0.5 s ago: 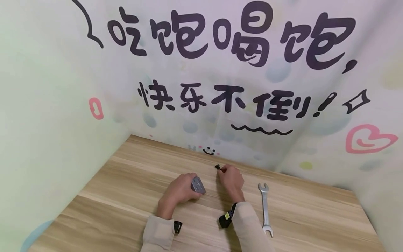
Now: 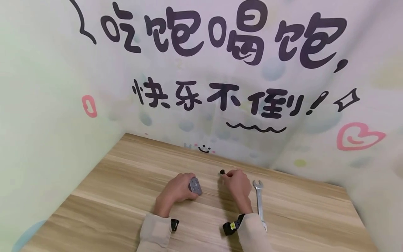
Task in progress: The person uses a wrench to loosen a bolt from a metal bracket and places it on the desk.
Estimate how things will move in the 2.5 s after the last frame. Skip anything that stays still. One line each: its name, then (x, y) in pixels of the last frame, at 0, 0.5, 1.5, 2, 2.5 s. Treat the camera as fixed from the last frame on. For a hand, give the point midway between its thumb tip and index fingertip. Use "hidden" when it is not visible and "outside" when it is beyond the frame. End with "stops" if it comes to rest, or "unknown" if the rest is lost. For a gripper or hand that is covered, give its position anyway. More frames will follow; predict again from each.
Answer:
black bolt: (223, 172) (230, 187) (227, 192) stops
right hand: (223, 177) (231, 190) (225, 198) stops

